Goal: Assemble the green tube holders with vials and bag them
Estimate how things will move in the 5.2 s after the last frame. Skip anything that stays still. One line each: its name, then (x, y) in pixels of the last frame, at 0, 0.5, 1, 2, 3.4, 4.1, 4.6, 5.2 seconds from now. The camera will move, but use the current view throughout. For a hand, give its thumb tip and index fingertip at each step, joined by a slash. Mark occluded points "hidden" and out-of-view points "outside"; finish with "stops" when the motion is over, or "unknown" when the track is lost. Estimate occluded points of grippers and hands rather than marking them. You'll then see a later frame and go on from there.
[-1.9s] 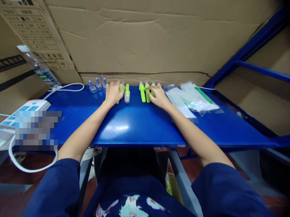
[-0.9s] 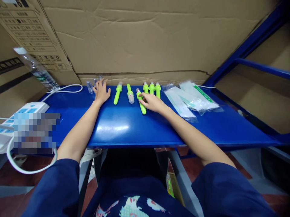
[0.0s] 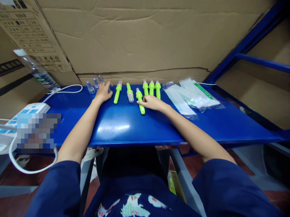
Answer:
green tube holder: (140, 101) (141, 96) (138, 91) (140, 96) (135, 91) (134, 92) (136, 91) (134, 93)
clear plastic vial: hidden (111, 88) (121, 87) (131, 97) (122, 92) (121, 93) (124, 92) (122, 93)
left hand: (111, 92)/(112, 86) (114, 87)/(109, 87) (124, 83)/(120, 86) (138, 101)/(137, 91) (129, 93)/(122, 93) (129, 96)/(121, 91) (131, 90)/(124, 93) (131, 97)/(122, 92)
right hand: (137, 102)/(144, 106) (139, 99)/(141, 101) (142, 96)/(141, 93) (143, 88)/(145, 97) (144, 89)/(149, 94) (143, 92)/(144, 92) (145, 83)/(148, 91) (142, 93)/(144, 96)

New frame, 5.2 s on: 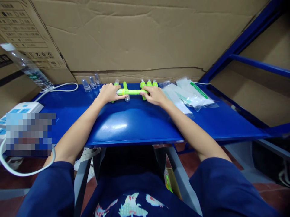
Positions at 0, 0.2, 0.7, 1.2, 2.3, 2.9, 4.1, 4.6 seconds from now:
green tube holder: (131, 92) (133, 93) (140, 76) (140, 80) (137, 93) (130, 90) stops
green tube holder: (143, 87) (143, 87) (143, 87) (143, 87) (143, 87) (143, 87) (142, 98) (143, 98)
green tube holder with clear cap: (116, 84) (116, 84) (116, 84) (116, 90) (111, 96) (118, 93) (111, 92) (111, 92)
clear plastic vial: (119, 92) (121, 93) (131, 90) (138, 94) (135, 99) (133, 97) (145, 96) (145, 96)
clear plastic vial: (86, 86) (86, 86) (86, 86) (86, 86) (86, 86) (86, 86) (86, 82) (89, 76)
left hand: (128, 96)/(119, 91) (128, 93)/(121, 91) (129, 82)/(130, 85) (119, 89)/(117, 85) (116, 93)/(119, 94) (123, 107)/(123, 84) (92, 82)/(86, 76) (93, 73)/(89, 71)
right hand: (139, 92)/(142, 95) (138, 88)/(146, 96) (129, 98)/(131, 82) (131, 101)/(131, 87) (130, 104)/(133, 92) (132, 102)/(131, 92) (139, 88)/(139, 90) (136, 98)/(138, 96)

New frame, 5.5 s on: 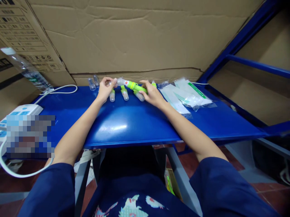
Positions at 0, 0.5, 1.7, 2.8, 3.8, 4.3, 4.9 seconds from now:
green tube holder: (135, 86) (137, 90) (134, 89) (134, 93) stops
clear plastic vial: (118, 82) (122, 92) (121, 90) (121, 93) hidden hidden hidden
left hand: (117, 79)/(113, 81) (128, 93)/(127, 88) (130, 95)/(122, 89) (129, 94)/(120, 93) (126, 86)/(119, 93) (127, 86)/(120, 98) (129, 86)/(123, 96)
right hand: (140, 92)/(138, 82) (141, 92)/(138, 85) (143, 86)/(143, 90) (141, 88)/(145, 97) (139, 88)/(142, 97) (137, 89)/(144, 90) (139, 86)/(142, 94)

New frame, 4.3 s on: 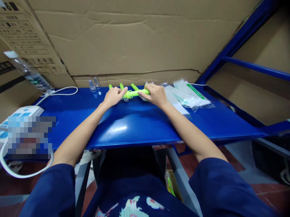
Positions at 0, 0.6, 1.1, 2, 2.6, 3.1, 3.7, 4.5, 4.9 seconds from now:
green tube holder: (135, 93) (135, 94) (135, 95) (135, 96) (133, 80) (129, 80) (130, 84) (129, 92) (129, 92)
green tube holder with clear cap: (111, 87) (111, 87) (111, 87) (111, 87) (111, 87) (111, 87) (110, 87) (116, 93) (118, 93)
clear plastic vial: hidden hidden hidden hidden (123, 93) (132, 93) (133, 92) (131, 98) (130, 98)
left hand: (127, 87)/(120, 100) (129, 87)/(123, 97) (129, 88)/(124, 101) (129, 89)/(123, 96) (125, 83)/(126, 92) (130, 88)/(129, 89) (122, 91)/(123, 89) (119, 95)/(116, 91) (120, 94)/(118, 90)
right hand: (137, 91)/(143, 92) (139, 87)/(142, 95) (137, 89)/(141, 96) (133, 96)/(140, 99) (143, 84)/(145, 73) (128, 100)/(127, 85) (131, 98)/(130, 86) (130, 101)/(133, 89) (129, 103)/(126, 95)

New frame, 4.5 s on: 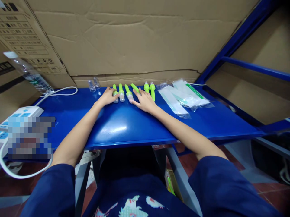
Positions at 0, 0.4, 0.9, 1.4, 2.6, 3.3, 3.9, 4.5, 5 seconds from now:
green tube holder: (146, 88) (146, 88) (147, 89) (147, 89) (147, 101) (141, 86) (134, 89) (134, 95) (131, 87)
clear plastic vial: (92, 86) (92, 86) (90, 83) (91, 84) (92, 81) (105, 79) (118, 86) (125, 95) (117, 90)
left hand: (118, 95)/(116, 91) (119, 95)/(118, 90) (102, 86)/(100, 80) (97, 88)/(95, 84) (99, 86)/(95, 79) (106, 75)/(108, 81) (124, 84)/(119, 88) (134, 99)/(128, 93) (124, 89)/(118, 90)
right hand: (130, 101)/(133, 90) (129, 103)/(126, 95) (140, 92)/(140, 87) (143, 93)/(143, 92) (143, 96)/(144, 90) (142, 90)/(137, 80) (139, 93)/(130, 86) (134, 97)/(127, 87) (142, 90)/(140, 83)

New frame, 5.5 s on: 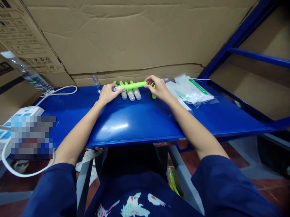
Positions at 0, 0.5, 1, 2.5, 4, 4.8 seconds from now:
green tube holder: (134, 86) (133, 86) (132, 89) (132, 88) (131, 93) (131, 95)
clear plastic vial: (117, 89) (118, 89) (118, 90) (118, 89) (117, 94) (118, 96)
left hand: (125, 88)/(118, 91) (126, 92)/(119, 89) (125, 91)/(116, 91) (125, 93)/(117, 86) (126, 97)/(117, 93) (125, 99)/(117, 95)
right hand: (145, 86)/(143, 83) (144, 84)/(145, 89) (142, 83)/(143, 88) (142, 89)/(140, 87) (141, 91)/(140, 92) (137, 97)/(138, 94)

